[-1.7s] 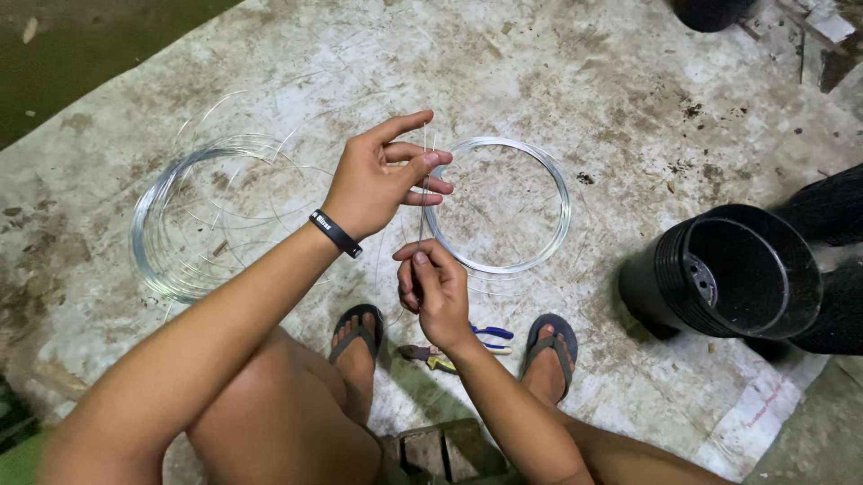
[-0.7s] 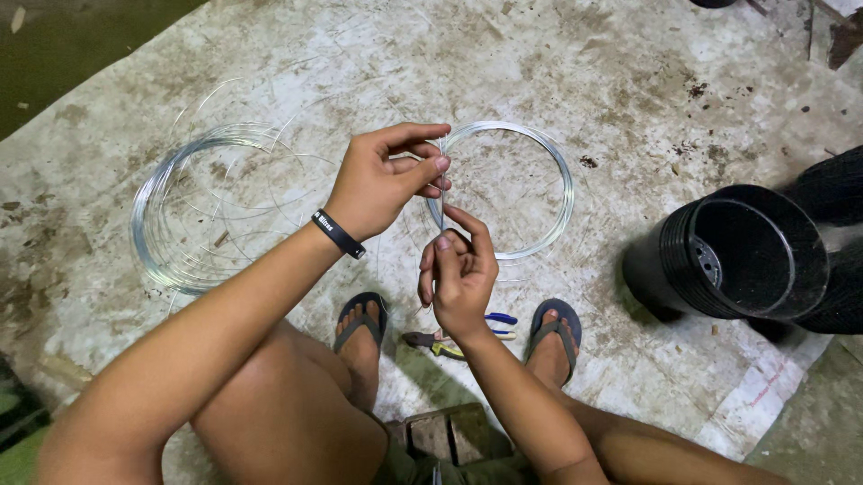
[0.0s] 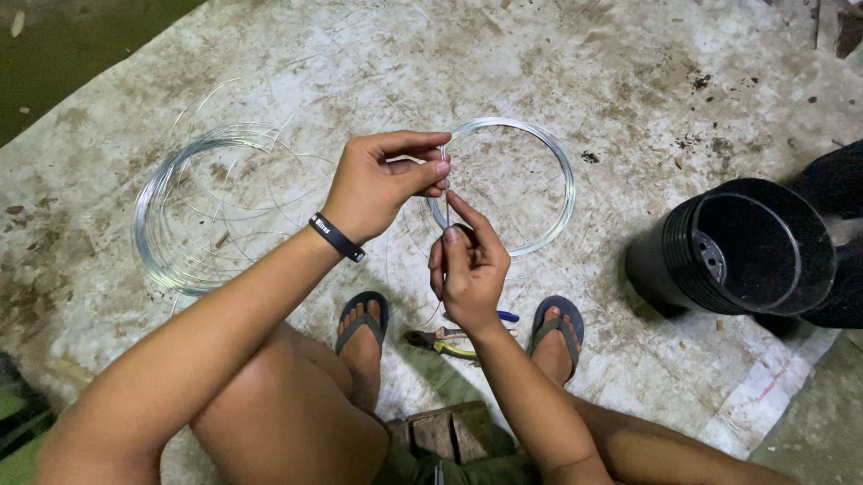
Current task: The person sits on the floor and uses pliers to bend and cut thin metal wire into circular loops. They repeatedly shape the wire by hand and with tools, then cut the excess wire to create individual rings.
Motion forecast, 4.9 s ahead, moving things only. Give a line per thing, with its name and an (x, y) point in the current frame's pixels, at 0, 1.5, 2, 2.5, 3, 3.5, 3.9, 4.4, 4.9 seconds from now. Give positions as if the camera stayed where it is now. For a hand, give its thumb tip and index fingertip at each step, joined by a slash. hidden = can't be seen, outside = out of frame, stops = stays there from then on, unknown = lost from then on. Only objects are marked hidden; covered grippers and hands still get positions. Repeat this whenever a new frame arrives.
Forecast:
thin silver wire strands: (448, 202) (452, 209) (442, 203) (439, 205) (438, 205) (438, 201) (433, 202) stops
left hand: (440, 168)/(447, 139) (447, 175)/(451, 149) (435, 156)/(435, 132) (433, 158)/(439, 134) (434, 157)/(433, 134) (431, 154)/(433, 130) (426, 156)/(425, 138) (422, 152)/(422, 137) (414, 142)/(412, 125)
right hand: (451, 230)/(447, 196) (451, 235)/(454, 201) (459, 240)/(442, 222) (448, 243)/(437, 228) (444, 243)/(437, 224) (443, 242)/(437, 218) (439, 246)/(435, 207) (436, 246)/(431, 208) (435, 245)/(422, 234)

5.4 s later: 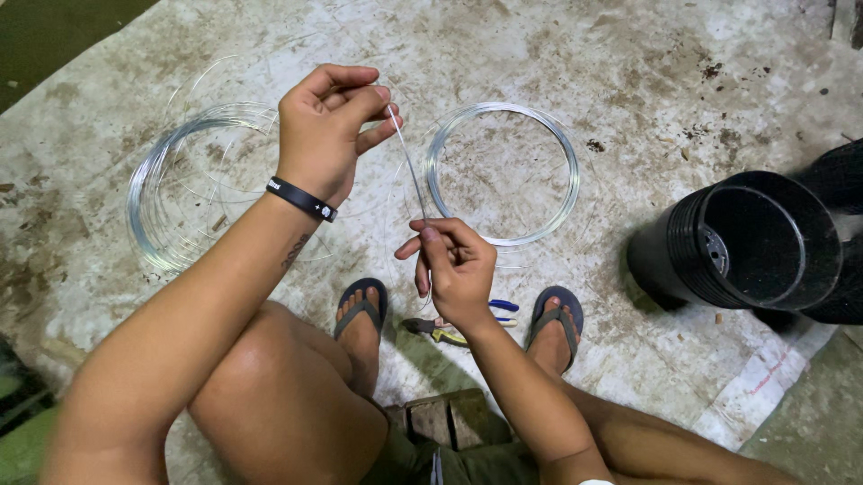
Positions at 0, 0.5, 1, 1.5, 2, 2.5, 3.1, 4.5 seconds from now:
thin silver wire strands: (413, 172) (416, 172) (527, 188) (548, 200) (537, 217) (534, 198) (492, 195) (535, 193)
left hand: (379, 93)/(372, 78) (377, 87)/(378, 75) (470, 255)/(479, 240) (492, 253)/(492, 257) (489, 238)/(488, 241) (480, 206)/(478, 204) (489, 204)/(488, 205) (522, 171)/(525, 177)
right hand: (429, 231)/(414, 228) (432, 222)/(416, 226) (531, 183)/(515, 179) (568, 181)/(553, 175) (608, 180)/(596, 172) (624, 179)/(608, 174) (510, 195)/(508, 178) (544, 209)/(539, 216)

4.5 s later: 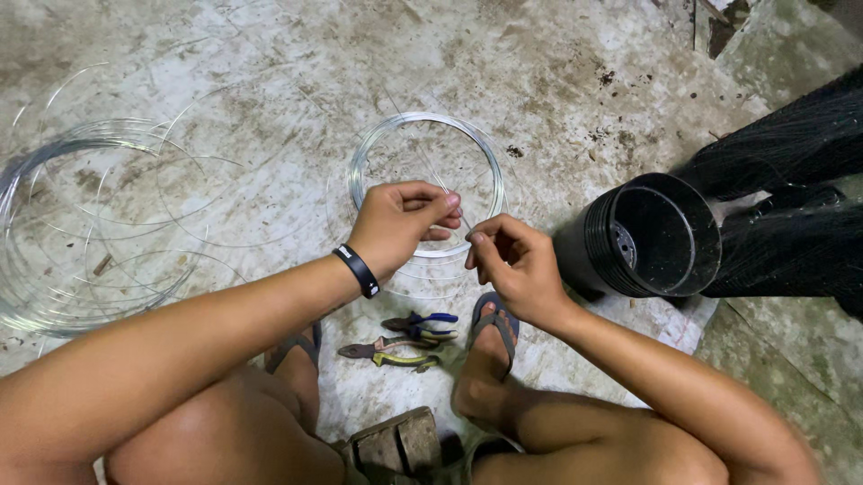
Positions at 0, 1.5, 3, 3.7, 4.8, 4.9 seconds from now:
thin silver wire strands: (464, 222) (366, 222) (416, 154) (421, 187) (431, 186) (433, 182)
left hand: (449, 201)/(453, 205) (358, 230)/(365, 234) (381, 176)/(385, 184) (410, 191)/(405, 200) (406, 194)/(400, 200) (401, 192)/(395, 199)
right hand: (474, 240)/(470, 246) (375, 208)/(389, 208) (467, 137)/(480, 150) (433, 189)/(444, 192) (460, 186)/(468, 200) (467, 183)/(476, 197)

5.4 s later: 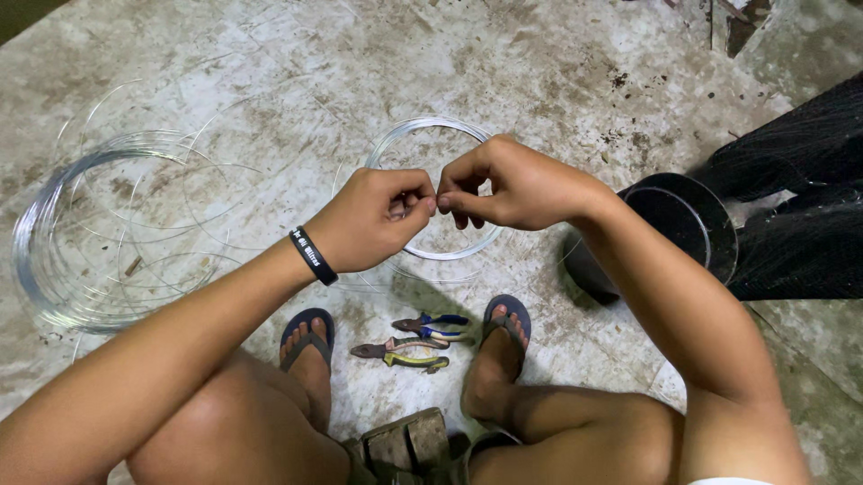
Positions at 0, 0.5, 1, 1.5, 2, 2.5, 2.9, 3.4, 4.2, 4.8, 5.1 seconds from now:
thin silver wire strands: (437, 202) (437, 202) (437, 204) (430, 213) (421, 202) (419, 198) (420, 196) (417, 198) (406, 192) (416, 207) (419, 212)
blue-handled pliers: (430, 326) (430, 326) (430, 326) (430, 326) (430, 326) (424, 332) (423, 332) (412, 314) (416, 231) (425, 226) (430, 229)
left hand: (431, 206)/(425, 210) (426, 208)/(421, 212) (428, 212)/(425, 211) (424, 217)/(418, 220) (410, 206)/(407, 211) (409, 199)/(404, 204) (405, 202)/(402, 204) (402, 202)/(400, 205) (393, 196)/(390, 201) (401, 211)/(399, 217) (406, 217)/(404, 223)
right hand: (446, 206)/(455, 213) (453, 207)/(461, 215) (452, 213)/(460, 218) (443, 219)/(452, 222) (438, 232)/(441, 212) (445, 351)/(434, 328) (438, 350)/(431, 319) (407, 329)/(395, 318) (399, 241)/(401, 218) (404, 237)/(409, 209) (409, 235)/(418, 203)

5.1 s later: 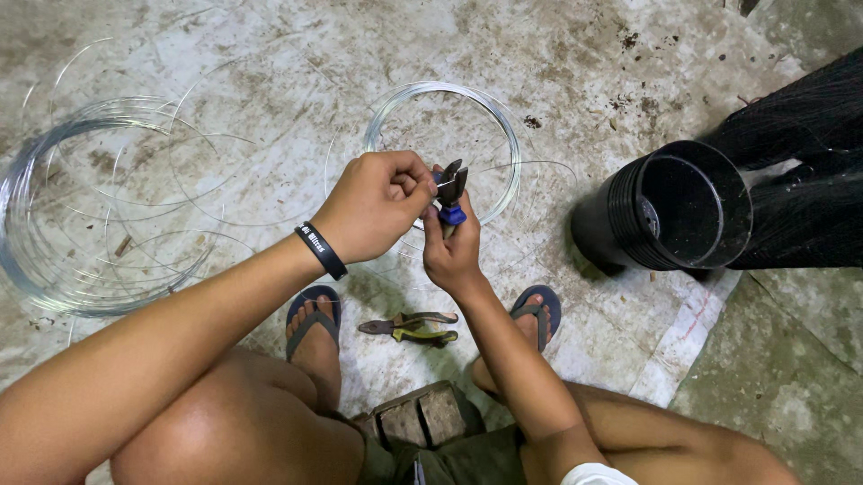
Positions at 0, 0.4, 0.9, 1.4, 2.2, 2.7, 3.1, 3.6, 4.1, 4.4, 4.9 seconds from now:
thin silver wire strands: (445, 183) (450, 189) (455, 192) (458, 195) (450, 187) (430, 188) (413, 184) (393, 168) (384, 132) (382, 124) (404, 122)
blue-handled pliers: (452, 201) (455, 203) (457, 206) (462, 209) (461, 200) (446, 199) (428, 197) (412, 189) (405, 159) (405, 152) (427, 157)
left hand: (432, 188)/(428, 195) (438, 194)/(439, 199) (443, 196)/(443, 202) (447, 200)/(447, 207) (439, 186)/(436, 195) (416, 151)/(407, 154) (399, 141)/(416, 132) (416, 182)/(422, 157) (409, 138)/(410, 129) (405, 132)/(406, 122) (415, 115)/(418, 100)
right hand: (429, 207)/(437, 173) (428, 206)/(438, 178) (430, 206)/(439, 186) (433, 202)/(440, 188) (435, 197)/(439, 184) (419, 198)/(427, 192) (410, 200)/(422, 196) (400, 204)/(416, 183) (389, 171)/(409, 163) (391, 170)/(409, 158) (429, 180)/(436, 157)

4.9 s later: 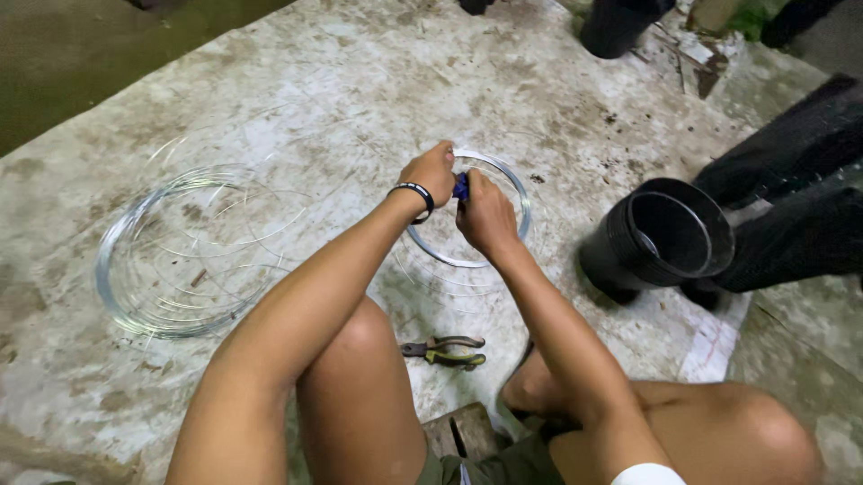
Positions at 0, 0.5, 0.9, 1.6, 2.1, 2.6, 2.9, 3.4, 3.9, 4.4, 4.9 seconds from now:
thin silver wire strands: (445, 156) (433, 149) (457, 159) (312, 169) (203, 177) (370, 117) (460, 84) (444, 92) (453, 114) (479, 132) (474, 155)
blue-handled pliers: (460, 185) (480, 208) (529, 166) (535, 162) (497, 153) (490, 132) (503, 94) (545, 138) (556, 310) stops
left hand: (454, 149)/(454, 142) (436, 144)/(436, 150) (453, 168)/(453, 177) (244, 70)/(244, 86) (193, 158)/(197, 153) (381, 106)/(397, 120) (453, 67)/(473, 76) (420, 69)/(445, 74) (429, 94)/(449, 102) (458, 114)/(479, 122) (436, 114)/(454, 116)
right hand: (463, 199)/(468, 180) (500, 218)/(491, 208) (531, 181)/(509, 153) (528, 176)/(516, 146) (511, 170)/(498, 144) (502, 145)/(502, 127) (510, 110)/(515, 102) (544, 167)/(542, 144) (546, 319)/(557, 297) (515, 154)/(501, 148) (497, 180)/(482, 180)

